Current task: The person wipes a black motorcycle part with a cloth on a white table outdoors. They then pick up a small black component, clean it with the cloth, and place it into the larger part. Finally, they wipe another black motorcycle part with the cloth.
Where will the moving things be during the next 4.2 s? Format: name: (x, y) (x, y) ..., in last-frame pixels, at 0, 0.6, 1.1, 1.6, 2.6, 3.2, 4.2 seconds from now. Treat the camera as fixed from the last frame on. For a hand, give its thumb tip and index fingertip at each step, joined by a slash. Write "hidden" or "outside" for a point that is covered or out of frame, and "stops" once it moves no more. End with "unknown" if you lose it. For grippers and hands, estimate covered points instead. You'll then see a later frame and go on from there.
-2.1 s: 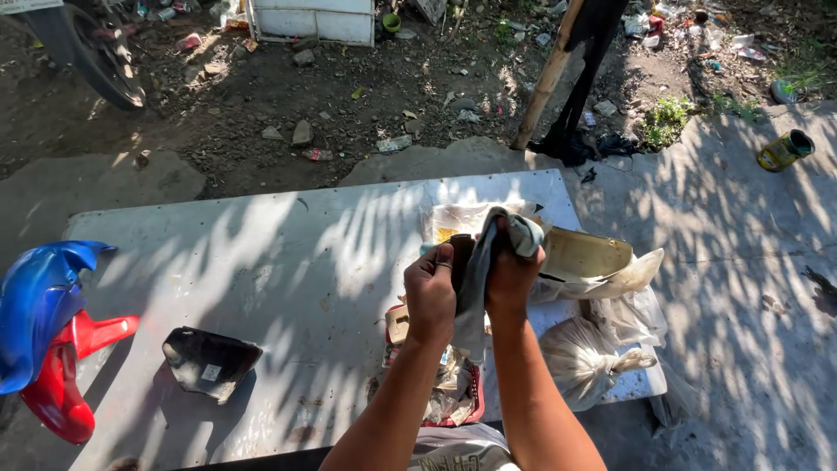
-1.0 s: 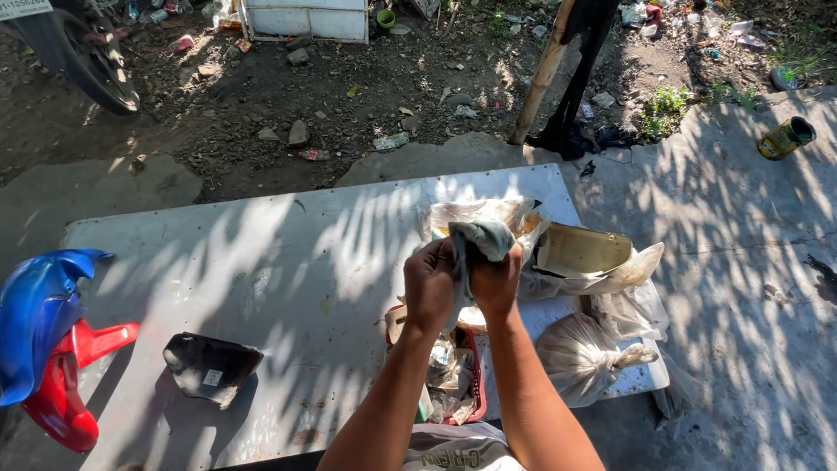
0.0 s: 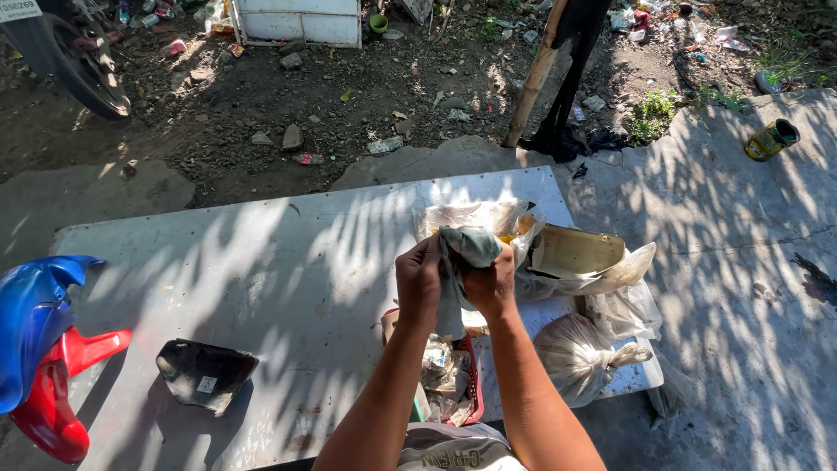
grey-green cloth: (468, 253) (475, 271) (472, 259) (481, 256) (478, 276) (489, 287) (492, 271)
small black component: hidden (462, 235) (446, 256) (459, 234) (467, 235) (467, 237) (481, 229)
left hand: (440, 234)/(459, 253) (450, 237)/(457, 233) (439, 229)/(452, 237) (447, 226)/(471, 232) (466, 232)/(469, 242) (465, 226)/(474, 220) (467, 233)/(483, 230)
right hand: (445, 248)/(453, 250) (495, 234)/(489, 222) (453, 244)/(462, 228) (487, 228)/(492, 225) (474, 257)/(482, 254) (516, 246)/(503, 260) (511, 244)/(512, 250)

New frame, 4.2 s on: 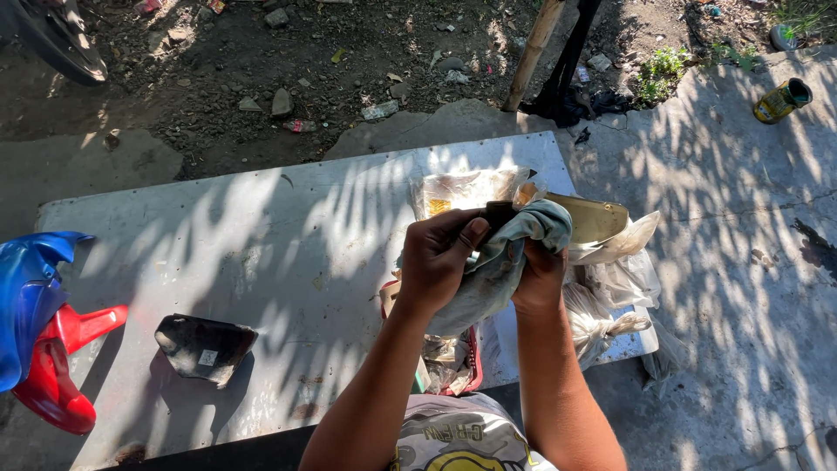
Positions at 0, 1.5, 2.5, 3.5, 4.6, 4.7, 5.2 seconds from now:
grey-green cloth: (504, 258) (492, 253) (523, 240) (517, 252) (509, 316) (505, 314) (482, 288)
small black component: (494, 216) (468, 223) (491, 222) (476, 260) hidden hidden hidden
left hand: (479, 221)/(497, 217) (472, 210)/(480, 206) (501, 228)/(506, 220) (478, 255)/(500, 243) (478, 293)/(476, 292) (475, 296)/(473, 298) (451, 261)/(448, 301)
right hand: (524, 230)/(526, 236) (459, 252)/(470, 251) (517, 227)/(517, 250) (503, 256)/(502, 263) (498, 294)/(499, 303) (496, 290)/(494, 297) (459, 279)/(462, 270)

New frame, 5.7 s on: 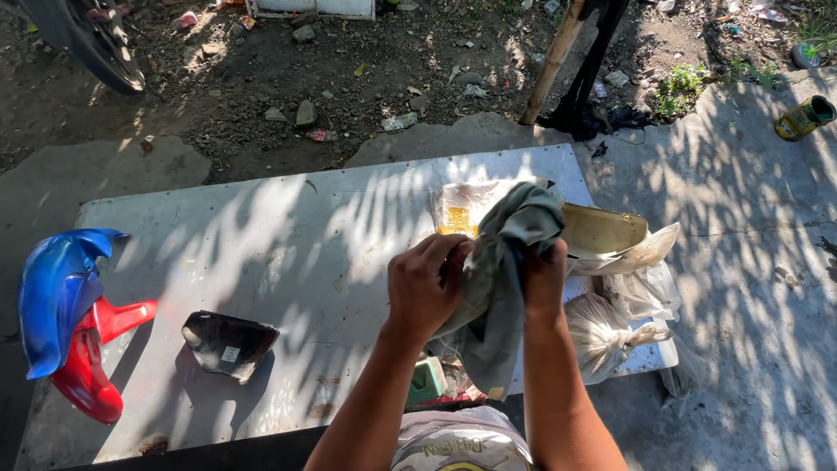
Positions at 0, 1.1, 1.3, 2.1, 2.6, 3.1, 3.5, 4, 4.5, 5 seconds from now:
grey-green cloth: (504, 268) (495, 287) (494, 293) (494, 286) (494, 288) (492, 293) (488, 297) (488, 290) (518, 226) (490, 241)
small black component: hidden (475, 238) (473, 244) (438, 259) (438, 258) (440, 258) (442, 261) (441, 261) (435, 251) (456, 242)
left hand: (465, 242)/(472, 243) (463, 234)/(477, 228) (463, 238)/(481, 233) (471, 239)/(474, 232) (474, 239)/(477, 232) (477, 243)/(477, 233) (484, 245)/(486, 234) (489, 255)/(486, 243) (469, 237)/(471, 238) (482, 239)/(475, 277)
right hand: (504, 238)/(496, 236) (503, 232)/(477, 229) (499, 238)/(489, 244) (515, 240)/(503, 235) (506, 247)/(504, 238) (500, 253)/(501, 242) (490, 256)/(493, 245) (493, 255)/(499, 248) (564, 246)/(569, 212) (499, 223)/(495, 236)

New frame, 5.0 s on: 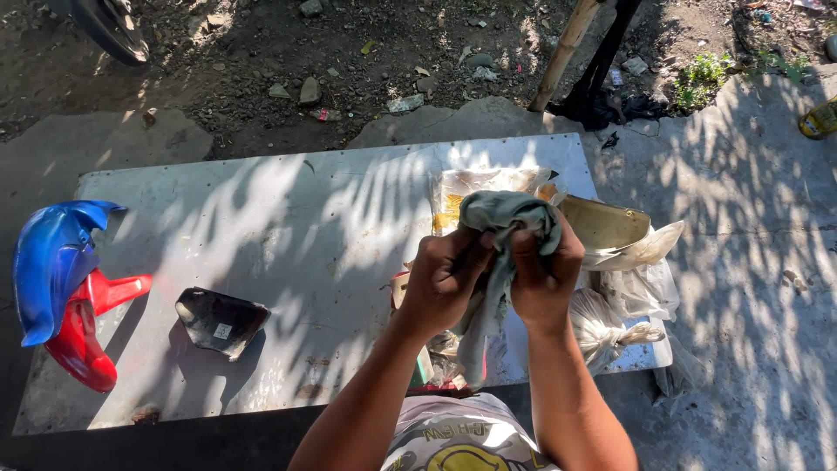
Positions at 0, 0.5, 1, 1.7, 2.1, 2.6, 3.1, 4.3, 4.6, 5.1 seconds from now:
grey-green cloth: (500, 242) (491, 301) (501, 240) (465, 263) (469, 261) (466, 265) (478, 254) (464, 297) (464, 262) (463, 261)
small black component: (464, 241) (486, 233) (442, 238) (409, 248) (419, 242) (429, 240) (439, 238) hidden hidden hidden
left hand: (492, 239)/(482, 279) (487, 220)/(483, 264) (419, 204)/(438, 226) (392, 226)/(399, 248) (425, 226)/(424, 234) (464, 238)/(454, 248) (443, 231)/(444, 240) (458, 244)/(454, 257) stops
right hand: (511, 224)/(506, 237) (479, 243)/(477, 226) (570, 208)/(545, 202) (472, 233)/(481, 229) (471, 230)/(484, 224) (476, 246)/(475, 240) (486, 231)/(485, 221) (472, 256)/(466, 260) (462, 258)/(463, 247) (456, 248)/(463, 242)

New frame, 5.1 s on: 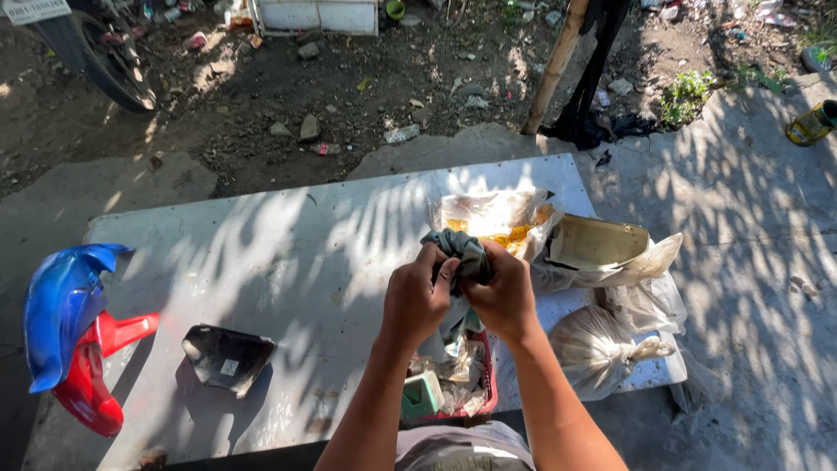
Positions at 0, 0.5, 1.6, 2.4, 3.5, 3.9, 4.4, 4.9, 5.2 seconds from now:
grey-green cloth: (458, 277) (508, 253) (471, 266) (484, 260) (487, 256) (473, 286) (500, 307) (518, 353) (492, 349)
small black component: hidden (447, 245) hidden hidden hidden (456, 251) (451, 265) (432, 267) (454, 262)
left hand: (454, 260)/(445, 272) (427, 235)/(428, 263) (450, 242)/(448, 267) (473, 247)/(466, 270) (480, 263)/(482, 275) (466, 251)/(473, 277) (441, 254)/(444, 274) (421, 258)/(441, 273) (452, 249)/(470, 260)
right hand: (450, 266)/(457, 260) (549, 227)/(537, 233) (459, 252)/(460, 260) (465, 235)/(479, 255) (486, 237)/(486, 262) (495, 270)/(479, 224) (527, 286)/(513, 265) (580, 270)/(469, 275) (462, 291)/(472, 284)

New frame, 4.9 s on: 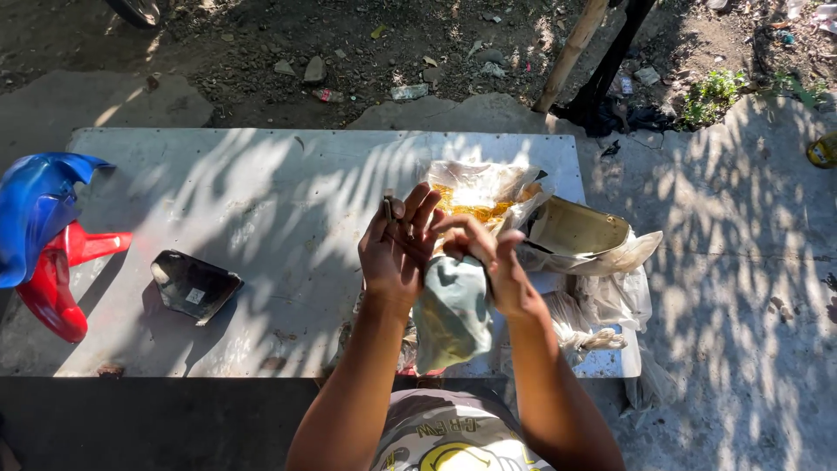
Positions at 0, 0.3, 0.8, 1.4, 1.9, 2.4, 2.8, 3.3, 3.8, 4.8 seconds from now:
grey-green cloth: (452, 307) (437, 304) (385, 295) (368, 283) (367, 255) (370, 261) (375, 267) (367, 264) (359, 276) (389, 270)
small black component: (390, 212) (408, 207) (355, 198) (373, 219) (359, 190) (366, 188) (369, 190) (364, 191) (366, 196) (375, 199)
left hand: (382, 201)/(397, 219) (409, 195)/(424, 208) (350, 189)/(359, 208) (381, 198)/(391, 222) (349, 185)/(360, 180) (352, 179)/(366, 174) (351, 183)/(366, 178) (352, 184)/(370, 183) (354, 185)/(369, 186) (362, 196)/(368, 195)
right hand: (526, 234)/(424, 226) (418, 242)/(430, 238) (384, 218)/(379, 205) (366, 218)/(368, 209) (385, 189)/(388, 182) (379, 188)/(383, 182) (378, 196)/(387, 188) (365, 192)/(372, 183) (368, 197)/(371, 194) (374, 209)/(382, 196)

